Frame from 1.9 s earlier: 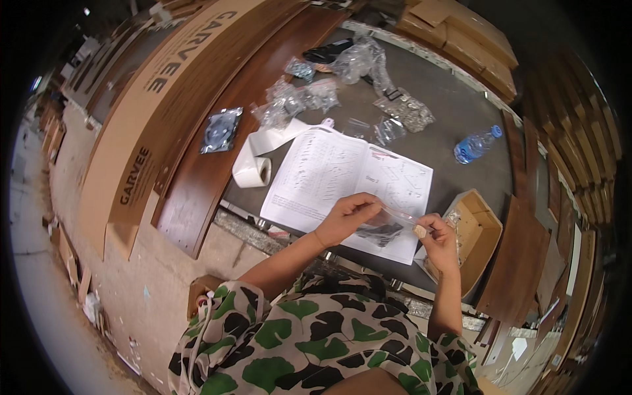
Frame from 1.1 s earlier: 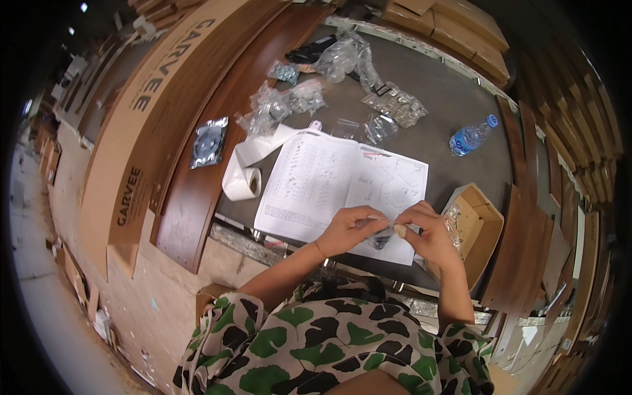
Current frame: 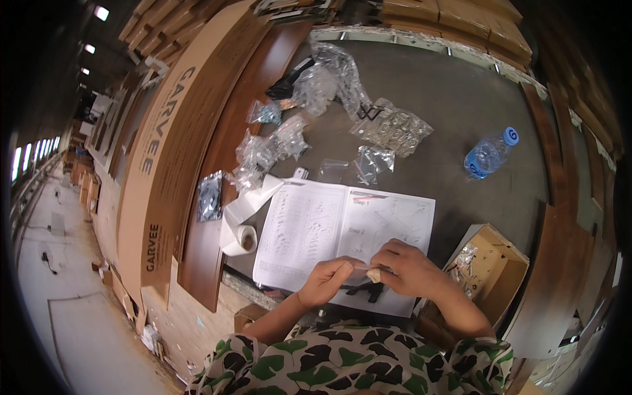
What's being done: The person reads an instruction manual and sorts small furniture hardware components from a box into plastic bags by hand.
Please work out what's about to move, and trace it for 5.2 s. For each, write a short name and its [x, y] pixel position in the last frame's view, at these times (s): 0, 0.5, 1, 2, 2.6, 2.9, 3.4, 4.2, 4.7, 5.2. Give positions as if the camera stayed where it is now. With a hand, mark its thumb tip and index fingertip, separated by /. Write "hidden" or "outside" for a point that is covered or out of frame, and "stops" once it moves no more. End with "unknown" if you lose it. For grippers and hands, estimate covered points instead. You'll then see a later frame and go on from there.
clear zip bag of black parts: [363, 284] [367, 300] [274, 201] [239, 169] stops
left hand: [348, 266]/[364, 267] [359, 307]/[369, 297] [247, 195]/[264, 188] [310, 262]/[307, 254] [328, 244]/[322, 225] [331, 237]/[322, 218] [333, 234]/[324, 211] [335, 231]/[331, 208] [341, 227]/[336, 204] [343, 228]/[339, 204]
right hand: [377, 274]/[378, 266] [376, 312]/[364, 308] [429, 292]/[432, 286] [446, 309]/[449, 305] [439, 310]/[441, 305] [435, 307]/[438, 307] [429, 305]/[434, 309] [433, 302]/[437, 307] [437, 295]/[444, 301] [440, 295]/[446, 303]

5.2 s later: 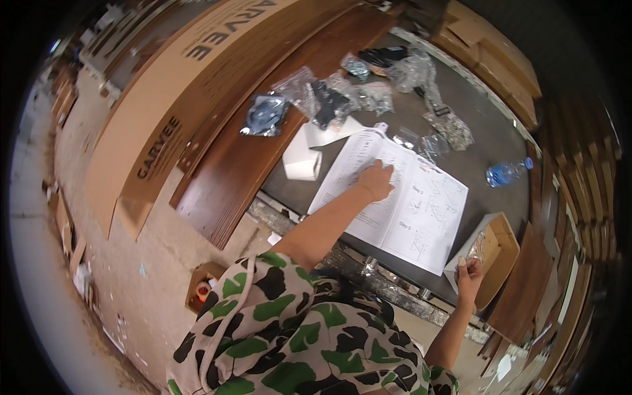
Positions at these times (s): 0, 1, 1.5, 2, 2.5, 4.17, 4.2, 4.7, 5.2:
black hex keys: [441, 111] [449, 110] [452, 110] [453, 114] hidden [478, 122] stops
right hand: [462, 260]/[466, 268] [433, 119]/[435, 105] [458, 105]/[457, 106] [452, 114]/[455, 103] [457, 115]/[460, 114] [394, 191]/[392, 170] stops

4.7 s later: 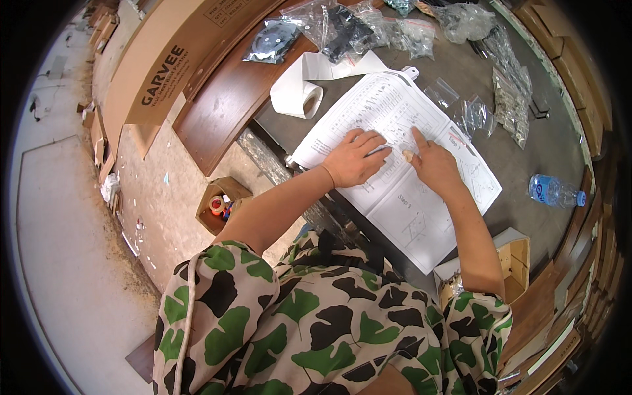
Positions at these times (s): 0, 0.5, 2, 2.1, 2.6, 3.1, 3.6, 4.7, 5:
small clear zip bag: hidden hidden hidden hidden hidden hidden [491, 244] [481, 283] [493, 277]
right hand: [411, 156]/[417, 130] [410, 153]/[422, 127] [408, 154]/[425, 123] [408, 154]/[425, 123] [412, 155]/[422, 131] [523, 269]/[523, 262] [492, 257]/[498, 247] [485, 291]/[484, 288] [500, 287]/[498, 282]

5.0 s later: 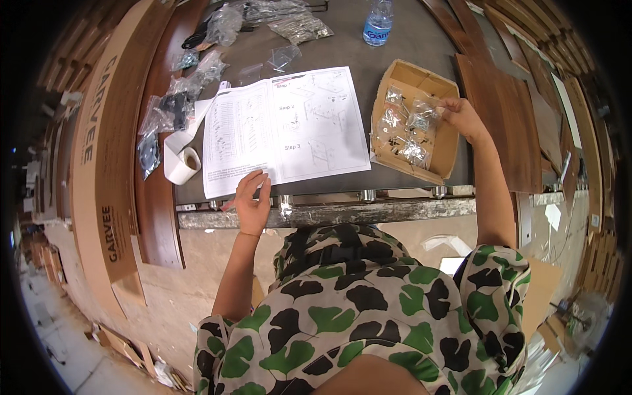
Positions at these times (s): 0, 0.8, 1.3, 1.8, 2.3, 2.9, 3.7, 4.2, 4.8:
small clear zip bag: [424, 114] [402, 116] [410, 111] [402, 114] [406, 121] [410, 140] [417, 147] [408, 154] [409, 159]
left hand: [268, 183]/[266, 176] [384, 138]/[381, 128] [419, 118]/[418, 131] [403, 115]/[404, 124] [406, 125]/[402, 128] [402, 129]/[401, 130] [420, 150]/[412, 143] [405, 146]/[408, 151] [408, 153]/[406, 164]
right hand: [436, 111]/[432, 111] [420, 130]/[415, 126] [426, 124]/[418, 104] [423, 121]/[414, 125] [424, 125]/[420, 128] [424, 138]/[422, 130] [419, 148]/[422, 135] [413, 154]/[414, 138] [412, 161]/[413, 144]

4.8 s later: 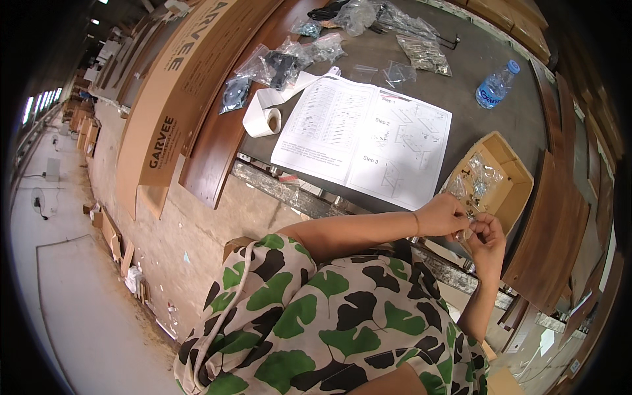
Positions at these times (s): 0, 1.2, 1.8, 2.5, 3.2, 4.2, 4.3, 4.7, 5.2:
small clear zip bag: [466, 228] [471, 227] [453, 237] [430, 240] [417, 193] [410, 191] stops
left hand: [468, 222]/[461, 230] [464, 232]/[468, 218] [455, 248]/[469, 223] [431, 259]/[441, 233] [424, 207]/[426, 187] [417, 205]/[417, 186] stops
right hand: [468, 230]/[476, 217] [475, 231]/[478, 223] [460, 233]/[463, 235] [442, 240]/[447, 236] [493, 216]/[492, 212] [481, 223]/[478, 215] [482, 223]/[479, 216] [484, 224]/[482, 217] [504, 216]/[501, 209]

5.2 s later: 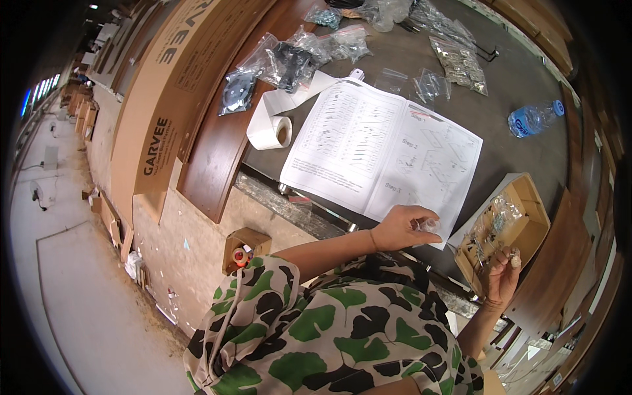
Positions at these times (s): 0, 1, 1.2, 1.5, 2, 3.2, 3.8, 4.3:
small clear zip bag: [427, 226] [419, 224] [421, 226] [418, 225] [418, 225] [417, 221] stops
bunch of small dark screws: [507, 259] [531, 269] hidden hidden hidden [489, 236] [508, 250] hidden
left hand: [433, 242]/[434, 221] [424, 238]/[428, 219] [425, 239]/[429, 219] [422, 238]/[425, 218] [423, 238]/[426, 219] [422, 233]/[427, 214] stops
right hand: [515, 260]/[514, 251] [538, 261]/[533, 258] [521, 256]/[522, 255] [499, 250]/[502, 249] [496, 250]/[498, 240] [491, 239]/[492, 238] [519, 239]/[511, 240] [505, 233]/[499, 234]

